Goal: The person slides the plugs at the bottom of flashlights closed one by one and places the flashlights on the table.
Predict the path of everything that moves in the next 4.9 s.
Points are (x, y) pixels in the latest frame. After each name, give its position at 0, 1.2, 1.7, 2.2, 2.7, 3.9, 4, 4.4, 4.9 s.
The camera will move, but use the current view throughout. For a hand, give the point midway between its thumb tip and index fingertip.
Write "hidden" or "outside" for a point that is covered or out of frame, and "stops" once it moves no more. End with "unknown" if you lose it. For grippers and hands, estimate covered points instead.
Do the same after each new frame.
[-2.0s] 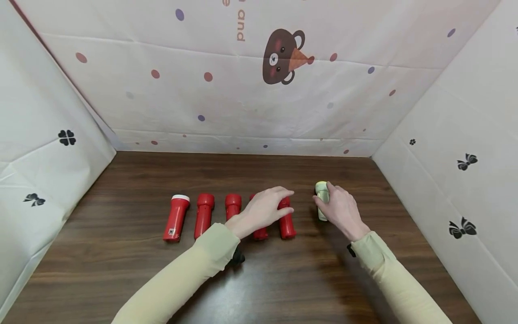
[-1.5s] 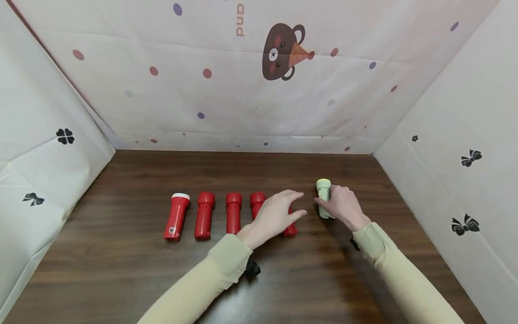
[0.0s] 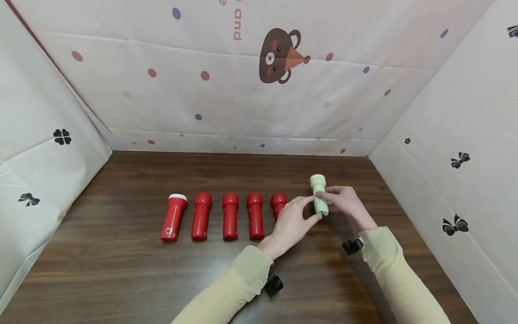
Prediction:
pale green flashlight: (320, 195) (321, 189) (316, 194) (310, 200) (304, 201) (299, 199) (299, 199) stops
left hand: (321, 207) (323, 208) (317, 215) (310, 222) (304, 224) (300, 222) stops
right hand: (322, 192) (325, 189) (320, 196) (314, 202) (309, 203) (304, 201) stops

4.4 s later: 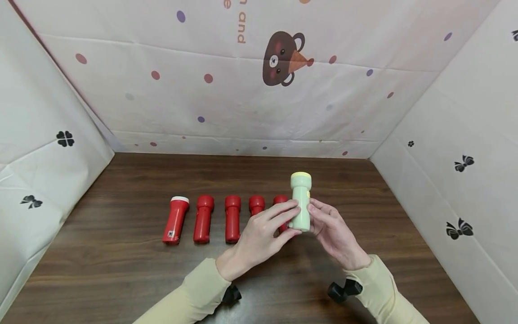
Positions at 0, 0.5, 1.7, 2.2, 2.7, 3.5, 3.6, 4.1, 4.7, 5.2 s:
pale green flashlight: (300, 201) (300, 201) (299, 200) (298, 202) (297, 205) (293, 210) (293, 210) (295, 211) (303, 209) (308, 208)
left hand: (302, 224) (303, 224) (300, 224) (300, 225) (295, 211) (295, 195) (296, 194) (299, 196) (303, 193) (306, 191)
right hand: (305, 204) (305, 205) (304, 204) (302, 206) (298, 207) (294, 212) (294, 212) (296, 213) (305, 212) (311, 210)

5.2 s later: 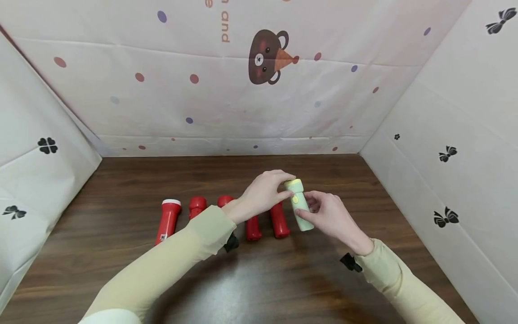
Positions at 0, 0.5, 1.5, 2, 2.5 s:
left hand: (296, 188) (299, 191) (297, 199) stops
right hand: (302, 206) (303, 208) (302, 216) stops

